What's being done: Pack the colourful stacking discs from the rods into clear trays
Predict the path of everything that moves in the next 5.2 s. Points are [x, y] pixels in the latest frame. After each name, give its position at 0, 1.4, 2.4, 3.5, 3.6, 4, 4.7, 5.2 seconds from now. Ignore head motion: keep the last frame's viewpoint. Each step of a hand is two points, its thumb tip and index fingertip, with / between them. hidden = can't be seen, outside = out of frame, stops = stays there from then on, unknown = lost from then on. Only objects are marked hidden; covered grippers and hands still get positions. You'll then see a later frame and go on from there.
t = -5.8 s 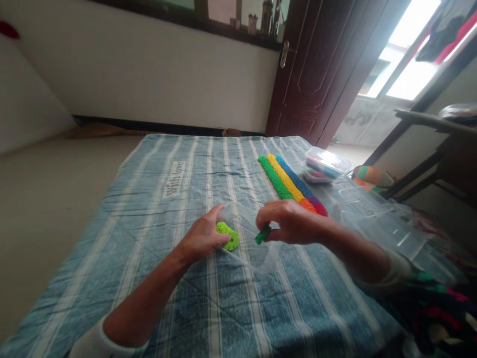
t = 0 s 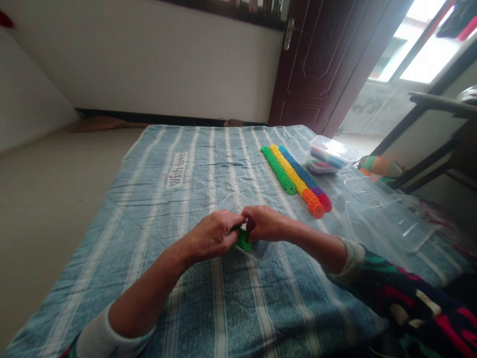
small stack of green discs: [290, 188] [290, 188] [288, 186] [287, 190] [283, 198] [250, 244] stops
left hand: [235, 233]/[240, 237] [238, 234]/[238, 240] [238, 233]/[240, 239] [239, 236]/[240, 239] [240, 237]/[240, 240] [238, 238]/[242, 240] [248, 240]/[241, 242] [243, 239]/[245, 243]
right hand: [254, 238]/[243, 229] [296, 183]/[291, 178] [291, 193]/[288, 182] [292, 194]/[292, 193] [285, 203]/[286, 200] [257, 246]/[254, 246] [253, 241]/[251, 238] [251, 240]/[243, 222]

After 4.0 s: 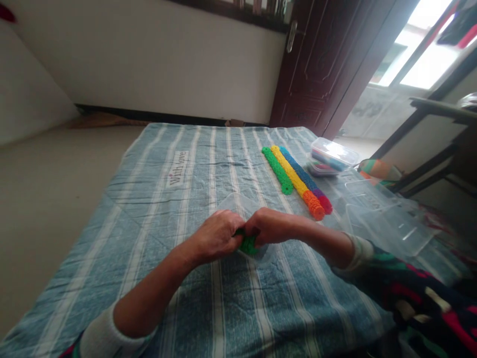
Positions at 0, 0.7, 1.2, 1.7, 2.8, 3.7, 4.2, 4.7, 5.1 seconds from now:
small stack of green discs: [287, 187] [287, 187] [287, 187] [287, 187] [284, 185] [284, 186] [255, 248] [257, 252] [260, 254]
left hand: [238, 238]/[242, 240] [247, 240]/[241, 242] [243, 240]/[245, 243] [245, 239]/[242, 244] [244, 238]/[241, 244] [245, 240]/[243, 244] [249, 241]/[244, 245] [244, 242]/[244, 248] [240, 234]/[251, 227]
right hand: [257, 247]/[253, 246] [253, 241]/[251, 238] [251, 241]/[243, 223] [289, 182]/[286, 176] [283, 191]/[282, 177] [288, 190]/[285, 186] [263, 255]/[258, 249] [265, 245]/[248, 240] [265, 242]/[248, 238]

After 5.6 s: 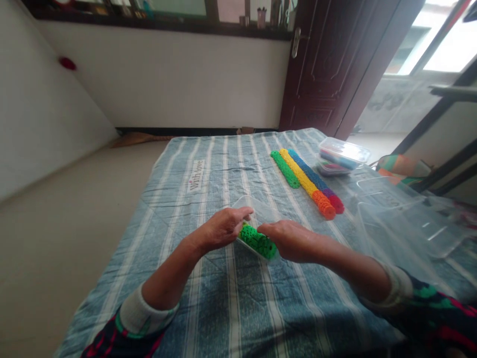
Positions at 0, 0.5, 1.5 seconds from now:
left hand: [243, 224]/[254, 222] [235, 204]/[241, 196] [231, 212]/[233, 221]
right hand: [280, 243]/[267, 244] [283, 232]/[273, 228] [293, 217]/[285, 223]

